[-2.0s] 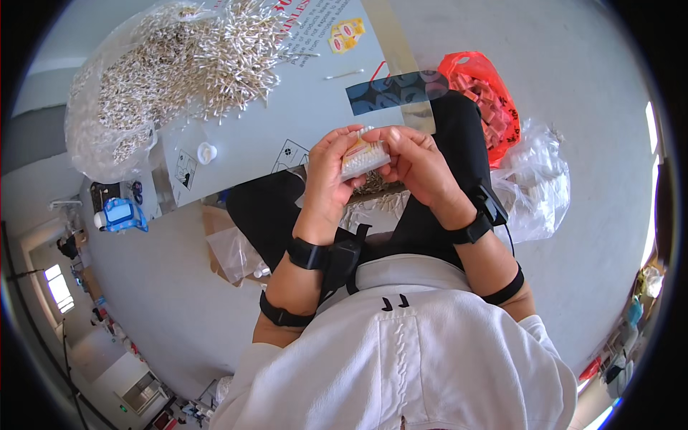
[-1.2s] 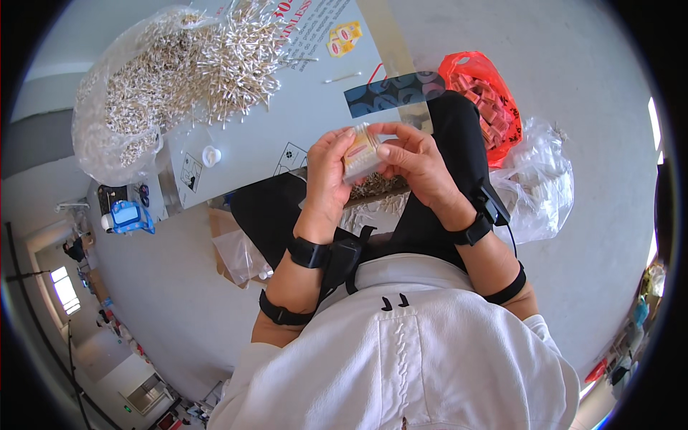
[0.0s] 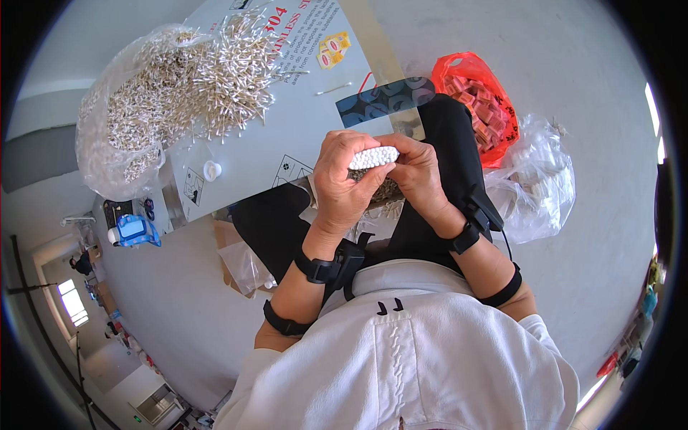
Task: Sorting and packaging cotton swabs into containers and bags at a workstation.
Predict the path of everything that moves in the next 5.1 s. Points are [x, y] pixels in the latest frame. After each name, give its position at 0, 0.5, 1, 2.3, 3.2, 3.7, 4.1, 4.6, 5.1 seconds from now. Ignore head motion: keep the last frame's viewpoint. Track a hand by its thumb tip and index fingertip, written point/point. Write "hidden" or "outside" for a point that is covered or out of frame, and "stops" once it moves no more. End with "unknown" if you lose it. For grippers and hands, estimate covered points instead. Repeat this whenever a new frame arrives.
clear packet of cotton swabs with yellow label: [373, 158] [375, 163] [371, 161] [374, 162] [368, 154] [357, 166] [380, 171] [370, 156] [355, 144]
left hand: [388, 162]/[375, 145] [390, 164]/[379, 148] [387, 165]/[377, 145] [381, 166]/[379, 148] [377, 160]/[367, 142] [355, 148]/[344, 128] [351, 177]/[372, 156] [370, 169]/[367, 149] [336, 130]/[326, 117]
right hand: [373, 164]/[370, 147] [373, 166]/[369, 148] [377, 175]/[368, 149] [376, 166]/[366, 144] [380, 159]/[368, 145] [371, 162]/[366, 156] [387, 149]/[377, 140] [378, 169]/[376, 147] [360, 146]/[364, 136]

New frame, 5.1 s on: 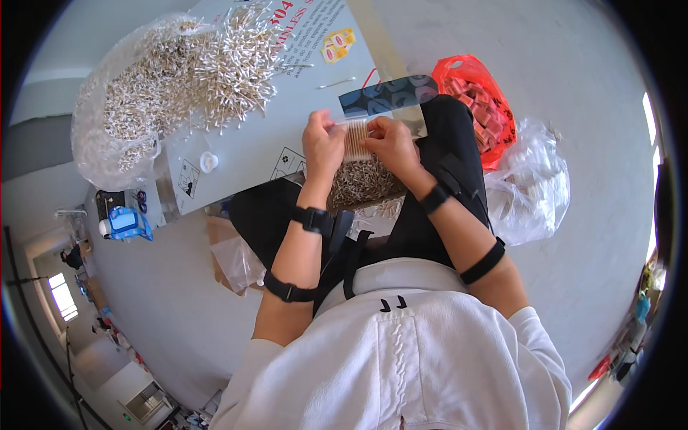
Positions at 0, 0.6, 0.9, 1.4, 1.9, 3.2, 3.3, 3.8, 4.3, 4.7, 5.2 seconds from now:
clear packet of cotton swabs with yellow label: [356, 140] hidden hidden hidden [351, 132] [348, 192] [348, 195] [348, 205] [345, 202] [342, 197] [351, 181]
left hand: [338, 125]/[328, 112] [387, 107]/[368, 76] [379, 108]/[359, 79] [381, 113]/[360, 85] [353, 142]/[340, 139] [358, 200]/[340, 188] [357, 201]/[339, 190] [356, 205]/[340, 195] [350, 202]/[346, 200] [301, 208]/[299, 178] [353, 196]/[339, 182]
right hand: [361, 142]/[365, 132] [392, 115]/[390, 112] [393, 115]/[393, 110] [393, 118]/[392, 114] [358, 145]/[364, 133] [360, 206]/[352, 178] [360, 208]/[352, 180] [361, 212]/[356, 185] [364, 220]/[363, 195] [370, 221]/[381, 209] [362, 201]/[367, 171]

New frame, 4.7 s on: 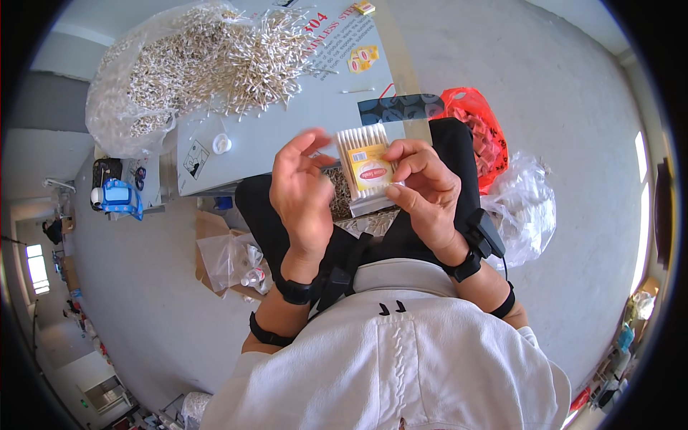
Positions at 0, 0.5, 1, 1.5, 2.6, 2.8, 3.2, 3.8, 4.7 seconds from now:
clear packet of cotton swabs with yellow label: [367, 168] [375, 157] [371, 171] [375, 174] [378, 171] [375, 172] [379, 172] [379, 173] [372, 143]
left hand: [331, 168]/[332, 144] [375, 170]/[365, 155] [383, 181]/[373, 157] [376, 182]/[371, 161] [369, 181]/[367, 162] [368, 180]/[366, 163] [368, 180]/[368, 158] [371, 181]/[364, 163] [368, 144]/[372, 136]
right hand: [388, 193]/[400, 181] [381, 177]/[389, 150] [381, 182]/[381, 152] [388, 183]/[387, 158] [390, 185]/[390, 162] [388, 185]/[388, 165] [390, 183]/[386, 164] [388, 185]/[388, 164] [381, 141]/[378, 138]

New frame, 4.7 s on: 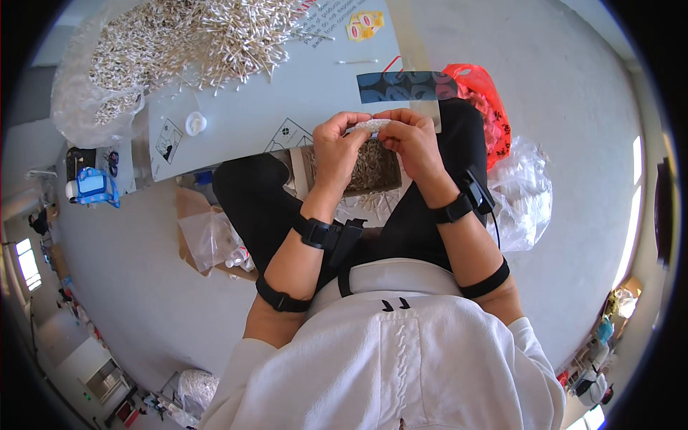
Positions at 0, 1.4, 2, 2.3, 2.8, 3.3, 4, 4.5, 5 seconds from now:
left hand: [366, 126]/[371, 117] [365, 121]/[372, 120] [372, 123]/[375, 119] [373, 122]/[374, 121] [366, 119]/[372, 118] [360, 121]/[369, 114] [384, 137]/[380, 114] [383, 135]/[380, 120] [390, 140]/[389, 118]
right hand: [382, 124]/[377, 120] [385, 123]/[380, 119] [395, 125]/[380, 116] [393, 121]/[381, 116] [387, 120]/[380, 117] [395, 120]/[383, 115] [394, 132]/[390, 116] [393, 132]/[390, 117] [390, 136]/[389, 118]

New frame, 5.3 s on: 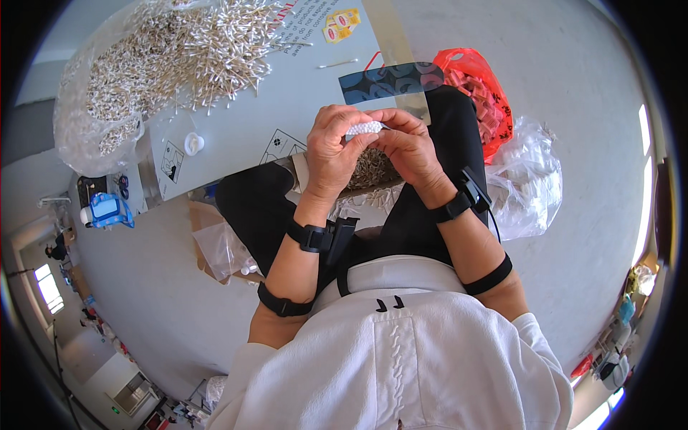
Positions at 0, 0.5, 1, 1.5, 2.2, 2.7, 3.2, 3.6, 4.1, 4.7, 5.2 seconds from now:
clear packet of cotton swabs with yellow label: [364, 128] [363, 123] [383, 108] hidden hidden hidden hidden hidden hidden hidden hidden
small empty clear plastic bag: hidden hidden hidden hidden [193, 132] [198, 132] [315, 149] [323, 152] [356, 158] [391, 151] [411, 156]
left hand: [373, 135]/[366, 117] [358, 133]/[357, 113] [352, 134]/[345, 111] [344, 134]/[342, 126] [185, 139]/[177, 138] [195, 136]/[192, 140] [203, 143]/[199, 143] [193, 145]/[193, 143] [334, 143]/[333, 136] [373, 123]/[364, 130] [400, 132]/[389, 136]
right hand: [378, 134]/[372, 115] [373, 136]/[371, 113] [400, 106]/[400, 94] [533, 84]/[531, 76] [386, 117]/[382, 116] [313, 124]/[311, 127] [306, 134]/[305, 134] [311, 134]/[309, 137] [345, 154]/[346, 154] [378, 122]/[378, 128] [400, 125]/[398, 134]

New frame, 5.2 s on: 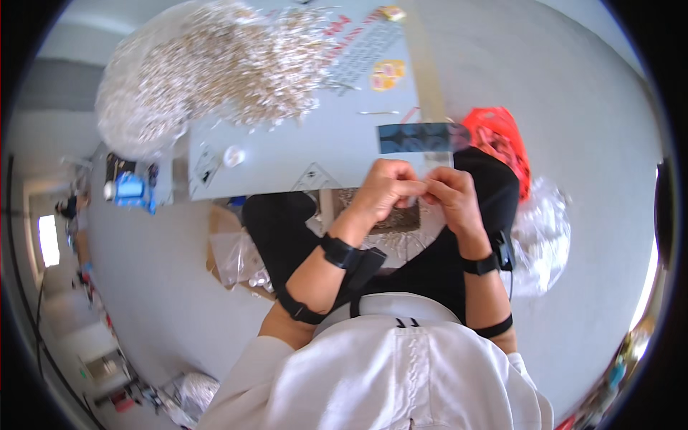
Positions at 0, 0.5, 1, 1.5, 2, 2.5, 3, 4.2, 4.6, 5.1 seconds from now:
small empty clear plastic bag: [429, 210] [457, 168] [489, 125] [483, 128] [465, 138] [456, 138] [449, 132] [434, 129] stops
single wooden cotton swab: hidden hidden hidden hidden hidden hidden hidden [317, 119] [326, 140] [362, 186]
left hand: [423, 187]/[413, 188] [452, 141]/[459, 143] [467, 118]/[469, 115] [457, 124]/[461, 120] [443, 126]/[439, 123] [436, 131]/[431, 124] [324, 140]/[321, 137] [316, 121]/[306, 119] [328, 139]/[322, 138] [358, 206]/[358, 203]
right hand: [424, 180]/[421, 187] [465, 163]/[463, 168] [474, 138]/[472, 141] [467, 143]/[468, 148] [437, 152]/[440, 160] [429, 160]/[437, 168] [423, 155]/[427, 156] [359, 187]/[364, 183] [362, 159]/[367, 163] [361, 114]/[366, 104]

